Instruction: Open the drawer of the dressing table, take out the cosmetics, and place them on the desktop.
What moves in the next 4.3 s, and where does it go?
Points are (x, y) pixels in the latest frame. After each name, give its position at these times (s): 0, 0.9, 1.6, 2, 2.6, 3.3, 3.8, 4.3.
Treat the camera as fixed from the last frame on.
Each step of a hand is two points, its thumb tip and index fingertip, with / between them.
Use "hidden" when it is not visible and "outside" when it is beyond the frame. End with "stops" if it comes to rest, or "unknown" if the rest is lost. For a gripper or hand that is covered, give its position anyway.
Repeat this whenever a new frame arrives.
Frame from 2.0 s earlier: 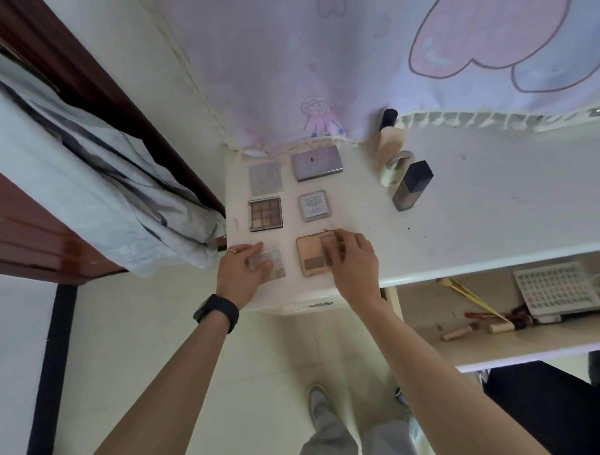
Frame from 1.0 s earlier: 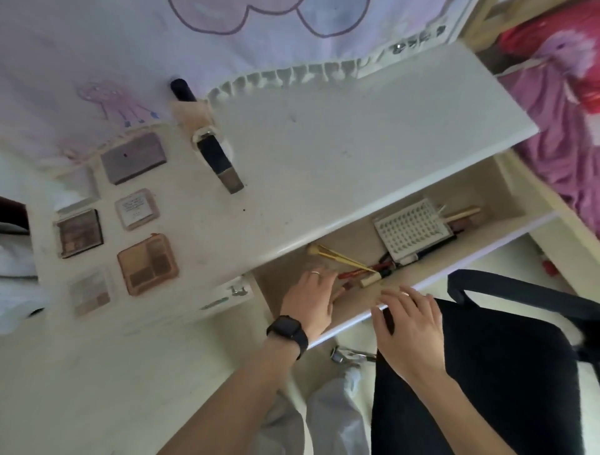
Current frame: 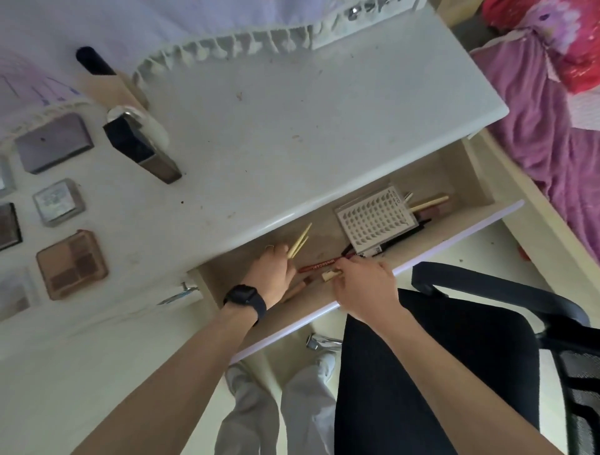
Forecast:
yellow makeup brushes: (294, 248) (226, 295) (159, 223) (164, 210) (160, 207) (155, 191) (158, 218) (158, 218)
red pencil and slim peach tube: (309, 274) (292, 290) (254, 244) (245, 137) (224, 90) (220, 97) stops
left hand: (289, 260)/(285, 253) (228, 289)/(227, 288) (155, 201)/(138, 199) (157, 194)/(139, 184) (155, 188)/(137, 181) (150, 190)/(139, 185) (231, 252)/(227, 232) (357, 234)/(341, 235)
right hand: (337, 274)/(335, 269) (299, 273)/(295, 276) (242, 241)/(237, 236) (232, 123)/(235, 133) (213, 94)/(232, 98) (246, 154)/(254, 130) (309, 267)/(309, 251) (364, 278)/(376, 265)

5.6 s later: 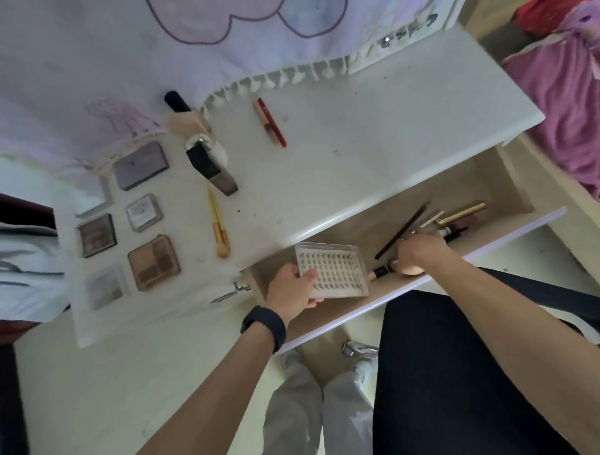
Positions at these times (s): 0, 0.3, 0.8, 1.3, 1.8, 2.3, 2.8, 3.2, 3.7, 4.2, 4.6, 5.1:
clear false eyelash box: (332, 270) (332, 273) (319, 186) (280, 83) (311, 89) (399, 97) (395, 84) stops
small white tube with black ends: hidden (394, 258) (423, 209) (331, 142) (302, 133) (274, 124) stops
small white tube with black ends: (444, 232) (444, 232) (444, 232) (444, 232) (444, 232) (444, 232) (444, 232) (444, 232) (444, 232) (438, 233) (461, 198) (414, 210)
gold mascara tube: (461, 214) (461, 214) (461, 214) (461, 214) (461, 214) (461, 214) (461, 214) (461, 214) (478, 204) (454, 221) (432, 237) (400, 259)
long black eyebrow pencil: (401, 231) (401, 231) (401, 231) (401, 231) (401, 231) (401, 231) (401, 231) (401, 231) (401, 231) (447, 197) (447, 185) (368, 155)
left hand: (312, 269)/(311, 274) (311, 269)/(312, 276) (293, 199)/(289, 200) (263, 97)/(261, 105) (287, 98)/(287, 102) (348, 180)/(339, 131) (347, 180)/(337, 133) (356, 196)/(366, 177) (413, 258)/(400, 245) (411, 249)/(405, 250) (399, 237)/(399, 240) (351, 218)/(348, 214)
right hand: (397, 261)/(402, 249) (400, 257)/(403, 252) (424, 210)/(413, 209) (336, 140)/(339, 141) (346, 106)/(334, 123) (413, 87)/(413, 102) (412, 75)/(421, 97) (440, 207)/(440, 207) (450, 239)/(444, 217) (438, 234)/(438, 224) (468, 204)/(468, 205) (412, 212)/(398, 223)

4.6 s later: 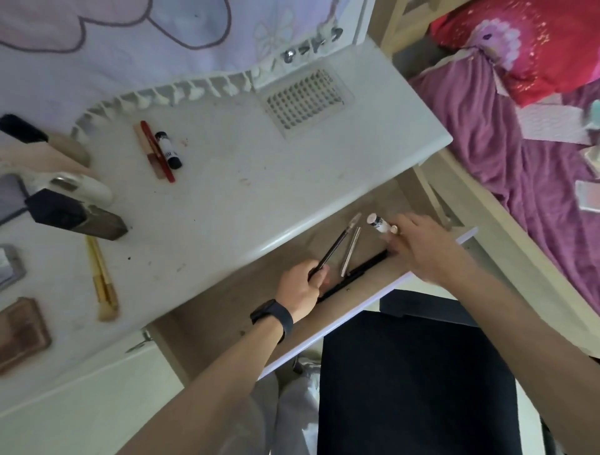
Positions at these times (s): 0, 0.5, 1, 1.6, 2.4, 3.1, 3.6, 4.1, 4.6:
small white tube with black ends: (381, 224) (329, 246) (215, 169) (189, 146) stops
gold mascara tube: (355, 267) (319, 301) (245, 212) (214, 153) (208, 139) stops
long black eyebrow pencil: (334, 248) (243, 234) (136, 162) (141, 145) (161, 165) stops
beige concealer tube with black cap: (299, 309) (299, 309) (299, 309) (299, 309) (299, 309) (307, 302) (299, 291) (246, 222) (194, 136)
pink lip gloss tube: hidden (394, 245) (394, 245) (394, 245) (394, 245) (395, 246) (394, 247) (319, 238) (241, 147)
left hand: (323, 268)/(326, 269) (257, 264)/(255, 259) (158, 178)/(149, 177) (170, 174)/(146, 154) (216, 214)/(198, 178) (303, 301)/(308, 297) (298, 289)/(299, 295) (244, 211)/(244, 199) (198, 120)/(180, 120)
right hand: (386, 232)/(388, 231) (325, 252)/(314, 261) (210, 173)/(222, 191) (191, 144)/(210, 118) (274, 191)/(269, 177) (395, 250)/(393, 244) (388, 242)/(398, 235) (315, 245)/(307, 220) (234, 143)/(243, 134)

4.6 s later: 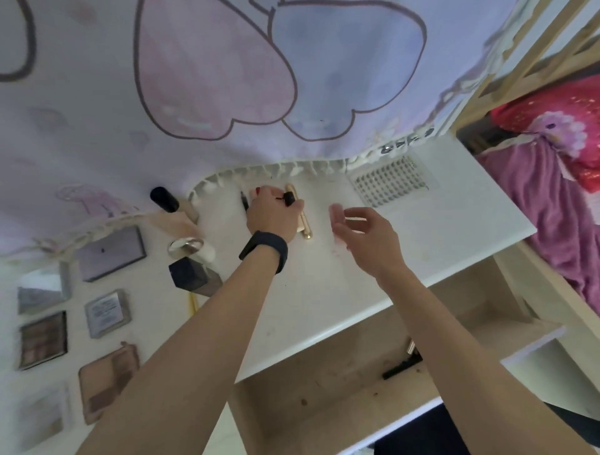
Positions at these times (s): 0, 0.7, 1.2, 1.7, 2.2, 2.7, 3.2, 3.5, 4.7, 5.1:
pink lip gloss tube: (337, 223) (312, 203) stops
slim silver cosmetic pen: (412, 347) (412, 347) (412, 347) (412, 347) (412, 347) (412, 347) (432, 346) (438, 335) (256, 225) (247, 219)
black eyeliner pen: (398, 369) (398, 369) (398, 369) (398, 369) (414, 362) (392, 347) (423, 335) (424, 334) (250, 243) (238, 228)
thin black makeup pencil: (412, 360) (412, 360) (412, 360) (412, 360) (441, 353) (426, 359) (447, 363) (452, 354) (351, 269) (328, 200)
left hand: (301, 196)/(283, 193) (300, 236)/(287, 208) (310, 262)/(310, 236) (402, 371)/(403, 353) (403, 367)/(399, 369) (385, 359)/(386, 355) (423, 351)/(415, 349) (419, 345)/(417, 351) (263, 247)/(260, 246) (252, 234)/(236, 230)
right hand: (335, 222)/(342, 213) (310, 208)/(310, 197) (380, 252)/(376, 239) (474, 386)/(468, 365) (454, 357)/(457, 359) (453, 359)/(437, 348) (471, 359)/(467, 361) (472, 357)/(465, 352) (347, 270)/(348, 261) (337, 214)/(334, 202)

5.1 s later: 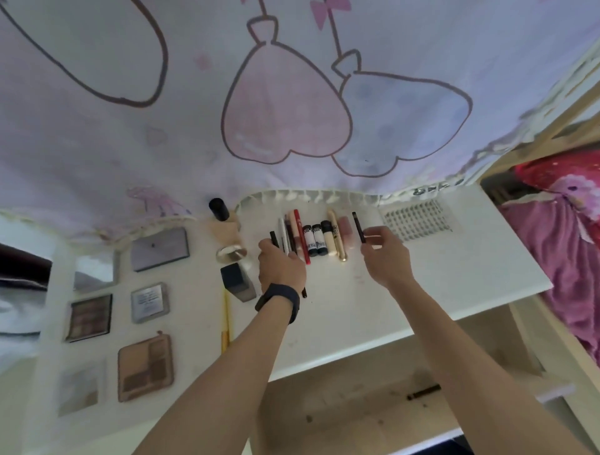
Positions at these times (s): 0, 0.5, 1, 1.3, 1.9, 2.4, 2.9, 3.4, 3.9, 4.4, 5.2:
short dark makeup pencil: (424, 392) (424, 392) (424, 392) (424, 392) (413, 400) (425, 408) (449, 344) (374, 240) (357, 230) (357, 229) (362, 240)
wooden drawer with lilac front: (403, 394) (403, 394) (403, 394) (403, 394) (403, 394) (403, 394) (403, 394) (403, 394) (403, 394) (403, 394) (400, 416)
left hand: (287, 250)/(273, 244) (313, 260)/(293, 236) (329, 282)/(310, 243) (388, 358)/(391, 316) (382, 367)/(391, 317) (372, 368)/(391, 318) (351, 352)/(370, 319) (353, 353)/(373, 315) stops
right hand: (367, 243)/(364, 232) (354, 256)/(353, 235) (375, 278)/(383, 250) (440, 380)/(430, 367) (436, 403)/(428, 383) (443, 404)/(442, 408) (457, 357)/(453, 367) (384, 250)/(384, 246) (370, 247)/(360, 233) (365, 254)/(359, 237) (442, 439)/(429, 430)

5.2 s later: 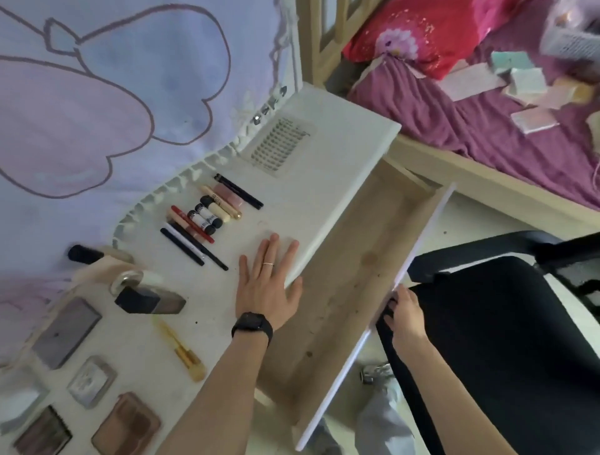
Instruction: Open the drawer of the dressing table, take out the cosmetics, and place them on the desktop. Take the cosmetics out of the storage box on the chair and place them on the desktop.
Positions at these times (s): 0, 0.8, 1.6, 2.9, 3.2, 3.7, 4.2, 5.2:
wooden drawer with lilac front: (356, 296) (344, 283) (329, 250) outside hidden hidden hidden hidden
left hand: (295, 279)/(290, 242) (295, 277)/(290, 243) (302, 290)/(289, 244) unknown
right hand: (396, 286)/(387, 288) (379, 270)/(365, 284) (325, 254)/(320, 259) unknown

